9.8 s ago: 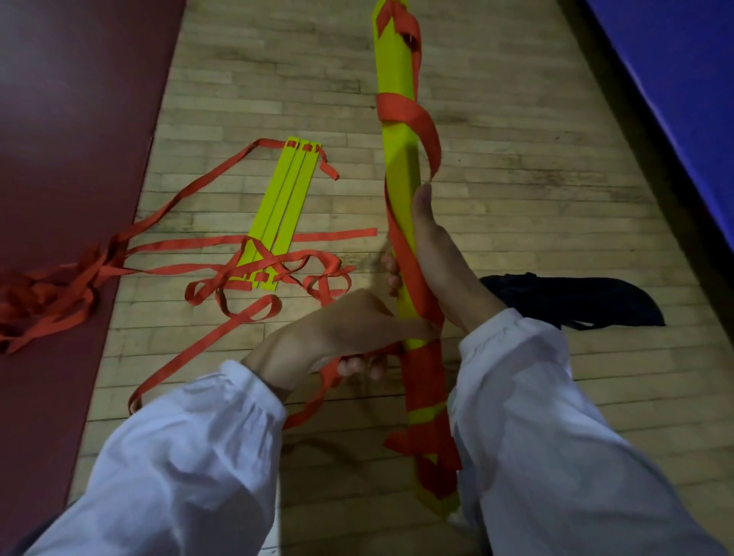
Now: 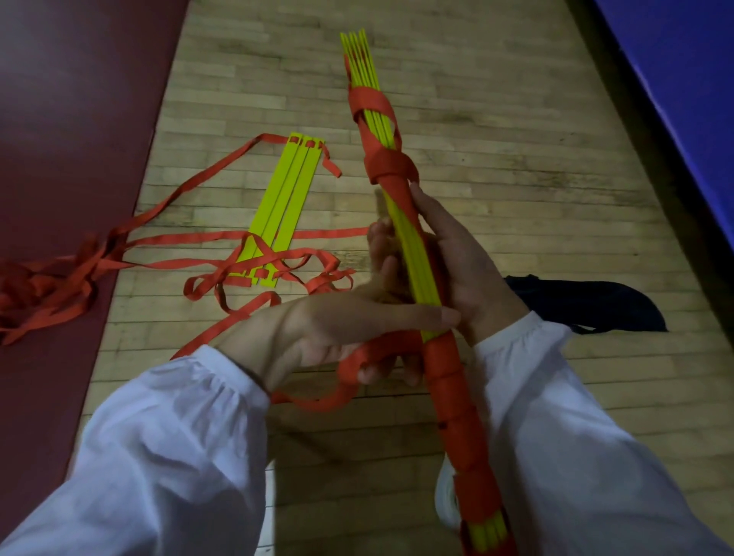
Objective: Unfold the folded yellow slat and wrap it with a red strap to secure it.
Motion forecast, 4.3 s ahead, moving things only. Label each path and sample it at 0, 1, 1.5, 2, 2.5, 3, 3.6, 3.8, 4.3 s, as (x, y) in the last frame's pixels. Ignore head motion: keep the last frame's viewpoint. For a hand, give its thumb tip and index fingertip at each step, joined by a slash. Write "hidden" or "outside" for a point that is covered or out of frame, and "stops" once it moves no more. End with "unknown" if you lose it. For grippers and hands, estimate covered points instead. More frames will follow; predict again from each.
yellow slat bundle with red strap: (424, 296) (405, 304) (401, 296) (382, 382) hidden hidden hidden hidden hidden
right hand: (404, 185)/(380, 215) (368, 215)/(370, 248) (396, 228)/(367, 258) (430, 383)/(402, 482) unknown

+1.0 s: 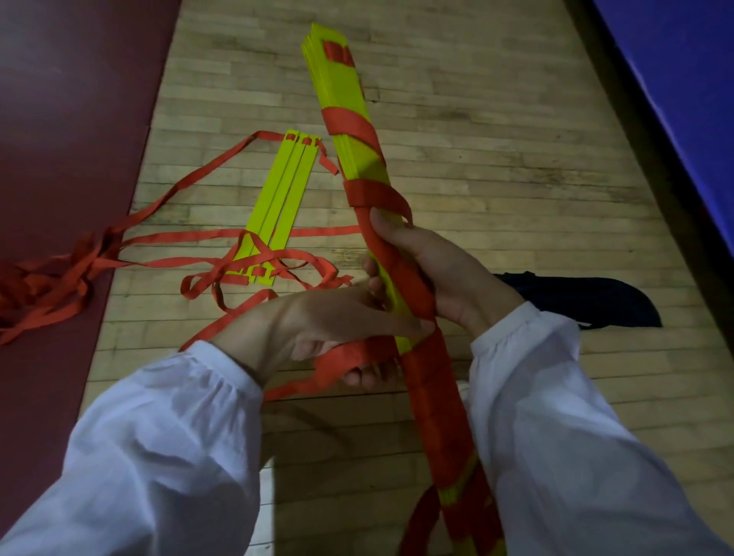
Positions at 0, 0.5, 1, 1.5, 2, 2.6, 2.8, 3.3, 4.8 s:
yellow slat bundle with red strap: (404, 300) (399, 292) (381, 378) hidden hidden hidden hidden hidden hidden
left hand: (437, 330)/(418, 341) (415, 313)/(407, 337) (415, 422)/(406, 497) unknown
right hand: (366, 212)/(368, 245) (394, 225)/(365, 255) (429, 379)/(402, 477) unknown

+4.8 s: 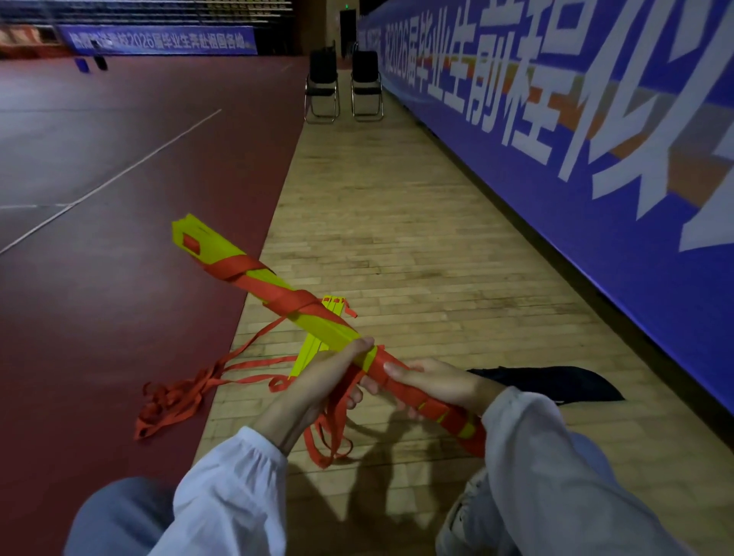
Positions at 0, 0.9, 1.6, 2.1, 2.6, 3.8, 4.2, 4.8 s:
yellow slat bundle with red strap: (344, 342) (339, 342) (341, 350) (340, 341) (342, 355) (332, 365) (331, 371) (325, 373)
left hand: (374, 336)/(379, 375) (362, 349)/(368, 379) (360, 359)/(366, 400) (356, 358)/(368, 382) (359, 340)/(371, 386) (354, 365)/(365, 401) (351, 369)/(356, 397) (354, 389)/(360, 423)
right hand: (380, 365)/(384, 390) (375, 370)/(388, 378) (376, 388)/(374, 382) (371, 382)/(386, 376) (370, 390)/(405, 384) (378, 382)/(386, 399) (368, 395)/(383, 403) (375, 396)/(384, 412)

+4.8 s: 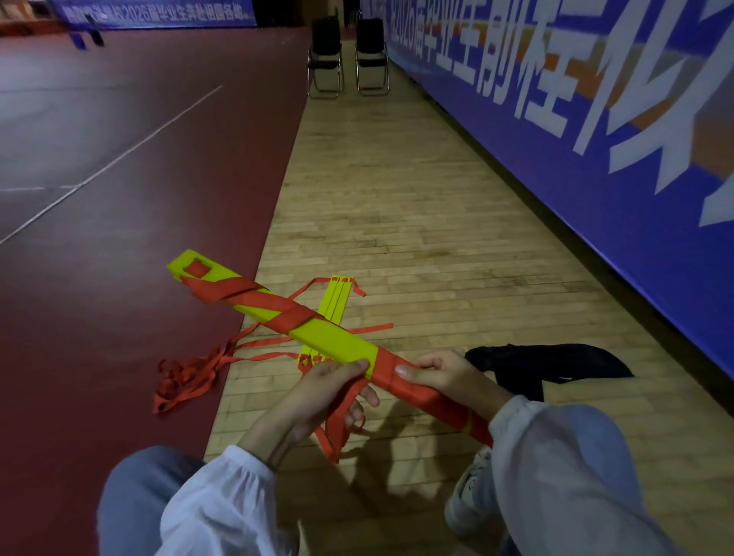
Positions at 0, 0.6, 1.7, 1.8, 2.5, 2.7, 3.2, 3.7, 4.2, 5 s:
yellow slat bundle with red strap: (342, 346) (361, 339) (355, 334) (356, 327) (365, 339) (358, 345) (359, 347) (359, 350) (357, 352) (358, 336)
left hand: (371, 361)/(378, 394) (373, 345)/(391, 379) (374, 328)/(389, 367) (376, 325)/(390, 364) (376, 334)/(379, 362) (371, 345)/(376, 370) (376, 351)/(386, 374) (373, 331)/(389, 380) (373, 344)/(382, 374) (372, 345)/(385, 380)
right hand: (392, 369)/(399, 385) (408, 363)/(415, 356) (396, 360)/(404, 383) (398, 358)/(404, 372) (394, 375)/(413, 361) (395, 379)/(408, 362) (392, 373)/(404, 386) (392, 382)/(413, 371) (391, 384)/(415, 380) (401, 356)/(411, 390)

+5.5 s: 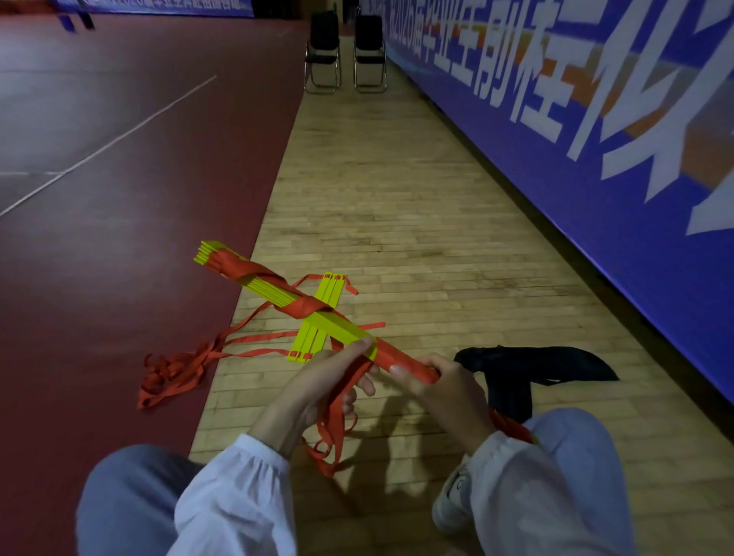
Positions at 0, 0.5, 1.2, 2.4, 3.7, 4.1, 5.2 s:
yellow slat bundle with red strap: (356, 339) (347, 348) (360, 354) (345, 361) (357, 364) (357, 368) (362, 371)
left hand: (373, 335)/(380, 368) (367, 355)/(370, 387) (369, 334)/(384, 377) (361, 353)/(377, 382) (369, 355)/(377, 376) (366, 367)/(381, 394) (361, 349)/(379, 394)
right hand: (394, 364)/(406, 368) (397, 363)/(405, 386) (395, 375)/(412, 374) (392, 380)/(403, 409) (387, 391)/(411, 374) (396, 382)/(407, 401) (392, 393)/(418, 389)

